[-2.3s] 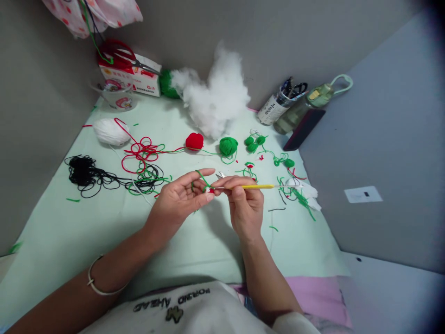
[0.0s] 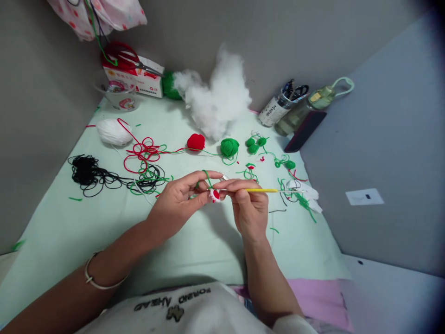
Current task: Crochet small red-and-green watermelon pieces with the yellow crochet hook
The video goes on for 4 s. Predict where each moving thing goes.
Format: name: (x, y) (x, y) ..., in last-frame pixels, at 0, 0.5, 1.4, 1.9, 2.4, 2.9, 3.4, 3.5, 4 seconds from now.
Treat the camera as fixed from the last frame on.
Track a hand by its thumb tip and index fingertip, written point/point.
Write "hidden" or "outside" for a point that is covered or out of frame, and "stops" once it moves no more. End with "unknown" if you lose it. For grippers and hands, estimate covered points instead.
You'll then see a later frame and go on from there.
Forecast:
yellow crochet hook: (259, 190) (262, 187) (262, 190) (260, 188) (251, 193) (244, 189) (244, 187) (244, 187) (251, 187)
small crocheted watermelon piece with green working yarn: (216, 195) (214, 195) (211, 186) (210, 186) (211, 190) (214, 199) (216, 195) (216, 195) (221, 191)
left hand: (213, 193)/(220, 178) (209, 189)/(214, 176) (208, 184)/(212, 172) (209, 183)/(213, 173) (209, 191)/(218, 184) (207, 184)/(216, 182) (203, 186)/(211, 179) (204, 186)/(210, 177) (208, 189)/(221, 169)
right hand: (239, 189)/(227, 191) (242, 187)/(232, 189) (242, 188)/(231, 188) (240, 187)/(230, 187) (229, 192)/(216, 193) (223, 191)/(213, 196) (225, 187)/(216, 193) (224, 187)/(215, 193) (231, 183)/(222, 187)

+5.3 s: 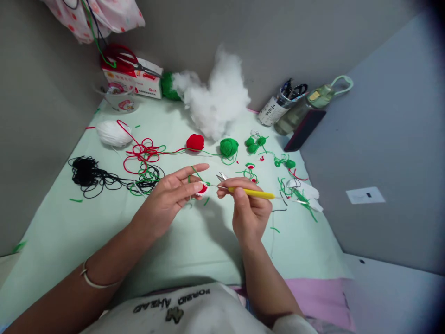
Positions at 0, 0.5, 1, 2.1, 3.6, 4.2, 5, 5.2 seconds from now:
yellow crochet hook: (256, 194) (229, 218) (251, 188) (254, 212) (243, 231) (228, 237) (228, 234) (230, 232)
small crocheted watermelon piece with green working yarn: (202, 189) (209, 195) (212, 191) (211, 189) (209, 191) stops
left hand: (205, 183)/(209, 167) (215, 187)/(216, 169) (216, 188)/(217, 171) (212, 186)/(211, 169) (211, 191)/(215, 175) (203, 180)/(207, 163) (203, 175)/(216, 158) (201, 181)/(208, 169)
right hand: (237, 188)/(227, 187) (219, 195)/(210, 187) (232, 184)/(223, 182) (228, 197)/(216, 194) (221, 207)/(210, 197) (210, 207)/(200, 203) (212, 205)/(202, 199) (214, 203)/(203, 198)

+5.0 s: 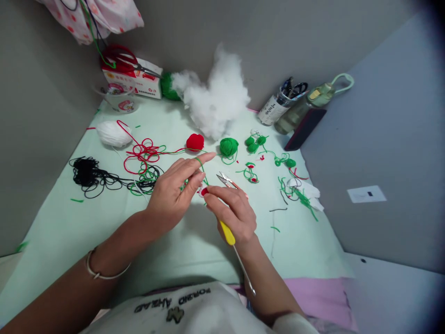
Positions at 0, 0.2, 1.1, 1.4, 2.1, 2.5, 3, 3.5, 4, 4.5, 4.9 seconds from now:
yellow crochet hook: (227, 233) (230, 231) (223, 227) (254, 203) (237, 210) (249, 188) (259, 188) (232, 226) (245, 197) (249, 187) (250, 182)
left hand: (203, 175)/(216, 158) (200, 181)/(208, 168) (213, 189)/(210, 168) (206, 186)/(212, 170) (210, 188)/(215, 174) (213, 192)/(217, 175) (208, 189)/(214, 176) (211, 190)/(210, 167) (211, 191)/(214, 173) (210, 187)/(214, 176) (209, 188)/(215, 175)
right hand: (212, 204)/(202, 198) (214, 203)/(203, 198) (216, 201)/(205, 191) (230, 195)/(219, 190) (221, 193)/(211, 186) (229, 185)/(219, 184) (238, 187)/(227, 188) (215, 201)/(204, 195) (225, 189)/(215, 187) (232, 184)/(223, 183) (237, 181)/(226, 183)

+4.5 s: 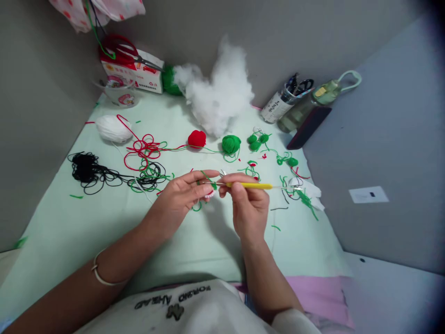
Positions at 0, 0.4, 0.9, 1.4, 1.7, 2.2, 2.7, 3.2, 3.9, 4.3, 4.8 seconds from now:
yellow crochet hook: (254, 186) (255, 181) (247, 217) (259, 191) (259, 189) (261, 196) (247, 219) (261, 194) (252, 194) (263, 184) (255, 183)
left hand: (213, 185)/(217, 173) (212, 186)/(218, 172) (213, 188)/(213, 169) (213, 174)/(226, 168) (213, 182)/(222, 168) (206, 183)/(209, 177) (212, 186)/(212, 172) (207, 184)/(212, 169) (214, 190)/(215, 168) (209, 183)/(214, 173) (213, 191)/(214, 170)
right hand: (236, 182)/(226, 181) (241, 179)/(230, 181) (225, 198)/(214, 193) (236, 188)/(224, 189) (238, 187)/(226, 189) (236, 190)/(223, 192) (223, 199)/(212, 194) (236, 189)/(225, 187) (224, 189)/(216, 185) (242, 182)/(232, 181) (238, 181)/(227, 181)

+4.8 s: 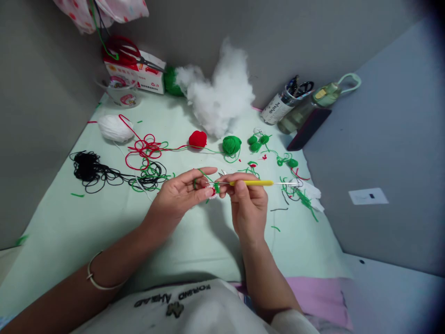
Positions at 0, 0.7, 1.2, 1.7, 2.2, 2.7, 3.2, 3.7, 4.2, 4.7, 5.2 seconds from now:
yellow crochet hook: (255, 183) (250, 221) (262, 188) (265, 189) (258, 184) (254, 186) (255, 178) (260, 201) (267, 188) (263, 193) (216, 176)
small crocheted watermelon piece with green working yarn: (214, 190) (211, 190) (208, 189) (207, 186) (210, 189) (213, 186) (211, 189) (211, 188) (210, 188) (209, 184) (196, 179)
left hand: (214, 190)/(215, 170) (213, 187)/(212, 167) (210, 185)/(214, 169) (211, 182)/(215, 170) (212, 186)/(215, 169) (216, 186)/(216, 172) (213, 183)/(218, 174) (213, 186)/(213, 170) (212, 183)/(216, 168) (212, 181)/(217, 170) (202, 169)/(197, 174)
right hand: (238, 181)/(228, 181) (223, 203)/(213, 196) (239, 186)/(226, 185) (239, 185)/(229, 182) (240, 181)/(230, 180) (233, 182)/(224, 180) (242, 177)/(231, 180) (235, 194)/(224, 189) (242, 184)/(230, 183) (236, 186)/(226, 182) (221, 185)/(221, 171)

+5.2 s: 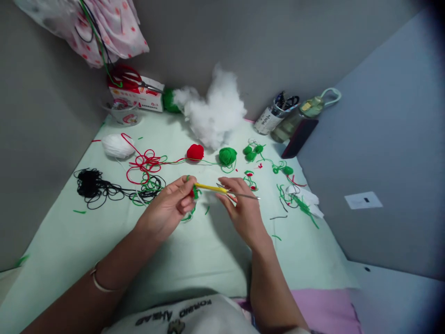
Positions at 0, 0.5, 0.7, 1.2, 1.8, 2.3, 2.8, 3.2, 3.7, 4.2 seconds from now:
yellow crochet hook: (213, 188) (178, 185) (173, 193) (165, 218) (168, 221) (165, 214) (239, 207) (246, 207) (246, 192) (255, 199)
small crocheted watermelon piece with green working yarn: (194, 192) (182, 189) (180, 190) (182, 201) (184, 202) (183, 198) (207, 206) (211, 202) (208, 202) (205, 203)
small thread snips: (226, 188) (224, 189) (215, 191) (194, 203) (197, 206) (207, 199) (233, 179) stops
left hand: (200, 182)/(195, 186) (180, 178)/(176, 182) (177, 179)/(173, 186) (181, 189)/(173, 196) (186, 190)/(176, 198) (185, 189)/(176, 194) (209, 197)/(207, 188) (212, 200)/(211, 183) (208, 195)/(213, 186) (203, 195)/(207, 184)
right hand: (219, 196)/(219, 182) (229, 193)/(226, 191) (220, 192)/(212, 193) (196, 210)/(186, 216) (198, 208)/(186, 223) (208, 200)/(195, 213) (215, 198)/(206, 192) (219, 199)/(215, 196) (231, 189)/(221, 192) (236, 196)/(224, 197)

